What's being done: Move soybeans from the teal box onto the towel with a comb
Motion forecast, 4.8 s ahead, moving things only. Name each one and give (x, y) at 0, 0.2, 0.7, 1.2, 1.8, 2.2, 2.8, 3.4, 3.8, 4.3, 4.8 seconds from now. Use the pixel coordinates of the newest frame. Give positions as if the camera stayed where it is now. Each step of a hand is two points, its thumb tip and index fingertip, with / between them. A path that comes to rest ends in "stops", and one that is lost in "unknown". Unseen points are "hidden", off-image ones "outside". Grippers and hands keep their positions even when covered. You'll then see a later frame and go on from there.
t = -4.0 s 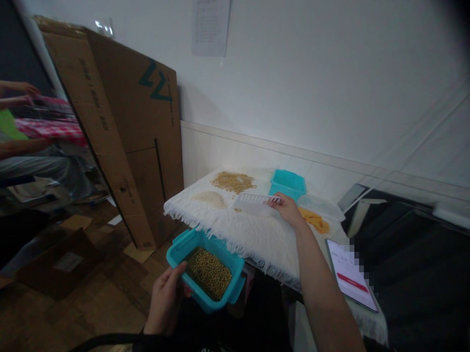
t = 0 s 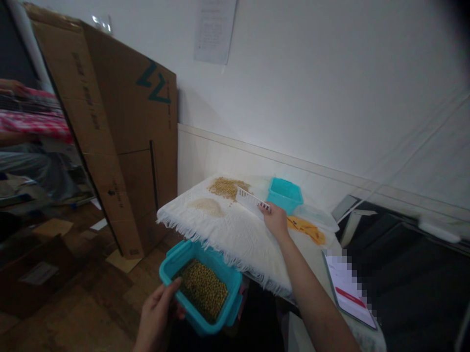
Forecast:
white plastic comb: (252, 202) (251, 201) (246, 203) (244, 204) (246, 209) (247, 199) (247, 204) (241, 207) (251, 212) (245, 199) (246, 200)
right hand: (262, 206)/(260, 206) (261, 207)/(260, 206) (256, 207)/(254, 206) (254, 204)/(251, 203) (254, 208)/(253, 209) (255, 199)/(256, 199) (255, 203)/(254, 202) (248, 206)/(248, 208) (259, 211)/(259, 212) (253, 201)/(253, 200) (255, 200)/(255, 200)

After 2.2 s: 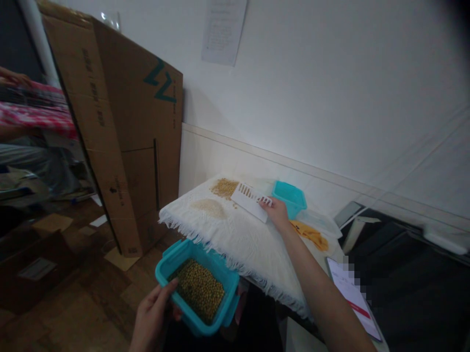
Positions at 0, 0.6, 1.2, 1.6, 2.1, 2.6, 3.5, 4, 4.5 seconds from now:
teal box of green beans: (198, 286) (197, 284) (197, 284) (197, 284) (198, 285) (198, 285) (201, 288) (200, 290) (208, 294)
white plastic comb: (251, 201) (251, 207) (246, 210) (255, 215) (249, 202) (250, 202) (252, 210) (255, 221) (257, 240)
left hand: (179, 278)/(177, 299) (178, 277)/(175, 297) (178, 279)/(177, 295) (178, 279)/(176, 296) (178, 278)/(176, 299) (177, 279)/(175, 299) (181, 280)/(178, 302) (181, 282)/(178, 302) (189, 285)/(186, 307)
right hand: (260, 202)/(260, 202) (259, 206)/(258, 205) (253, 209)/(253, 211) (264, 215)/(264, 215) (258, 203)/(258, 203) (259, 203)/(259, 203) (269, 215)/(259, 210) (277, 226)/(262, 220) (281, 247)/(262, 239)

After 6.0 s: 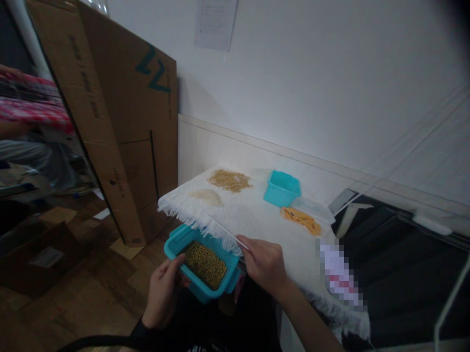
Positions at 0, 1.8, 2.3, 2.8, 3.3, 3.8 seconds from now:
white plastic comb: (228, 235) (253, 195) stops
left hand: (186, 255)/(183, 268) (180, 259)/(178, 277) (178, 258)/(177, 276) unknown
right hand: (245, 246)/(235, 239) (259, 194)/(260, 197) stops

